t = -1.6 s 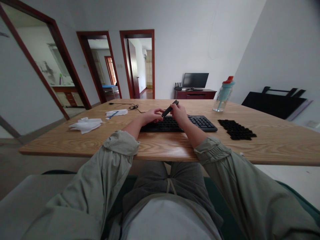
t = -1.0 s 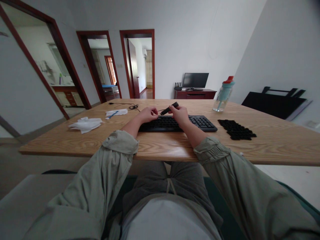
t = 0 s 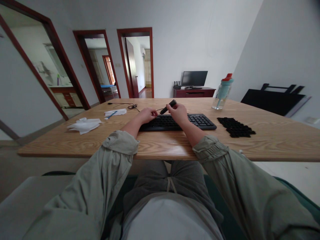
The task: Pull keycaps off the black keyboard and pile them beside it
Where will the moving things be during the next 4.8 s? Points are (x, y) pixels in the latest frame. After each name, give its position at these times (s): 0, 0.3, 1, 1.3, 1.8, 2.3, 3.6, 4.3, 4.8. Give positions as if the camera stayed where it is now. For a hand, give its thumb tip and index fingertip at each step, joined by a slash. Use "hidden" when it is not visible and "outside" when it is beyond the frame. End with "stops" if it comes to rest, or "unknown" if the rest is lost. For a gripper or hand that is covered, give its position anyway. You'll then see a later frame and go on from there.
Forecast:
black-handled prying tool: (168, 107) (169, 107) (167, 107) (167, 107) (167, 107) (167, 107) (154, 100) (144, 96) (146, 97)
black keycap: hidden hidden hidden hidden hidden hidden hidden (193, 105) (255, 129)
left hand: (155, 117)/(157, 117) (156, 117)/(158, 117) (158, 119)/(158, 118) (158, 119)/(158, 118) (163, 114)/(161, 107) (161, 111)/(160, 108) (152, 103)/(152, 102) (147, 97)/(146, 98) (149, 99)/(148, 101)
right hand: (167, 105)/(168, 110) (167, 105)/(169, 109) (165, 108)/(167, 109) (165, 109)/(168, 109) (166, 110)/(168, 107) (168, 110)/(169, 110) (160, 118)/(155, 111) (191, 109)/(192, 106) (253, 111)/(253, 120)

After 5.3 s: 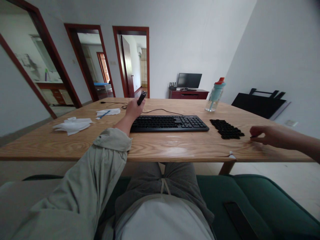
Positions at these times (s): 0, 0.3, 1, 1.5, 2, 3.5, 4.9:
black-handled prying tool: (142, 99) (141, 99) (142, 99) (142, 99) (142, 99) (161, 105) (160, 109)
left hand: (144, 100)/(143, 103) (144, 100)/(143, 103) (144, 100)/(143, 103) (145, 101)/(143, 103) (144, 101)/(144, 103) (152, 116)/(151, 111) (148, 119)/(148, 119)
right hand: (246, 122)/(247, 131) (243, 134)/(248, 137) (250, 139)/(252, 138) (253, 141)/(249, 141) (252, 142)/(249, 143) (157, 98)/(160, 107) (157, 105)/(159, 111)

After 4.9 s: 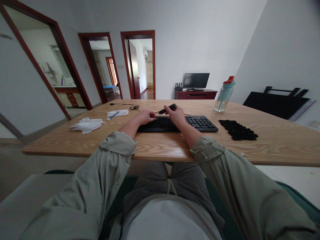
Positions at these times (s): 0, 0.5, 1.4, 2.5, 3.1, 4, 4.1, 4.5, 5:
left hand: (155, 119)/(155, 119) (154, 119)/(155, 119) (155, 120)/(156, 120) (163, 115)/(163, 109) (159, 112)/(159, 109) stops
right hand: (165, 106)/(166, 111) (163, 106)/(166, 114) (162, 110)/(163, 114) (164, 113)/(163, 109) (165, 120)/(162, 120) (162, 122)/(157, 120) (162, 122)/(157, 120) (161, 118)/(159, 118) (159, 116)/(161, 116)

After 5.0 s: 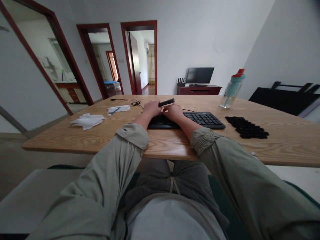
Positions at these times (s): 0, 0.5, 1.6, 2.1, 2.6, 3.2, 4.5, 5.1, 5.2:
black-handled prying tool: (166, 103) (162, 103) (151, 94) (146, 93) (147, 92) (148, 93) (152, 95) stops
left hand: (162, 107)/(160, 105) (158, 108)/(157, 106) (154, 97)/(153, 99) (149, 95)/(149, 97) (151, 95)/(150, 97) (151, 96)/(150, 99) (156, 98)/(154, 102) stops
right hand: (162, 112)/(163, 112) (162, 113)/(161, 113) (160, 116)/(156, 107) (160, 116)/(158, 115) (161, 116)/(157, 115) (163, 114)/(160, 113) (272, 136)/(277, 136) (269, 136)/(272, 135) (268, 130)/(273, 131)

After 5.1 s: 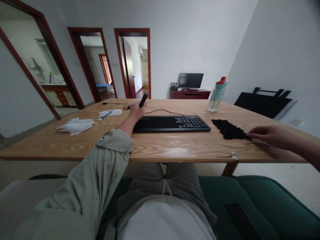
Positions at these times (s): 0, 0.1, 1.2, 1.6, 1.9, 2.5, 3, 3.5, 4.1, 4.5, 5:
black-handled prying tool: (143, 100) (144, 100) (157, 112) (161, 111) (161, 110) (160, 111) stops
left hand: (147, 103)/(145, 107) (147, 103)/(146, 107) (147, 118)/(145, 116) (146, 116)/(145, 114) (146, 117)/(144, 114) (148, 120)/(146, 119) (150, 120)/(145, 116) (150, 121)/(146, 118) (148, 118)/(145, 116) (150, 120)/(145, 120) (146, 118)/(145, 118)
right hand: (247, 137)/(250, 136) (246, 132)/(250, 132) (160, 108)/(161, 110) (162, 106)/(163, 109) (163, 106)/(164, 108) (162, 106)/(163, 109) (164, 106)/(163, 110) (164, 104)/(165, 110) (164, 105)/(164, 110) (165, 104)/(165, 109) (160, 109)/(162, 110)

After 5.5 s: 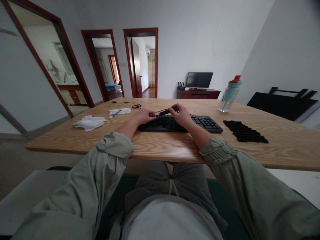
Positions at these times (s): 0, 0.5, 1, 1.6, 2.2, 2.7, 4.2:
left hand: (156, 118)/(155, 118) (155, 117)/(155, 117) (155, 117)/(156, 118) (155, 117)/(155, 117) (155, 116)/(155, 116) (156, 117)/(156, 118) (163, 115)/(162, 111)
right hand: (169, 108)/(171, 109) (168, 108)/(170, 109) (165, 109)/(166, 109) (164, 107)/(164, 108) (165, 107)/(165, 107) (166, 108)/(166, 109) (170, 113)/(168, 110)

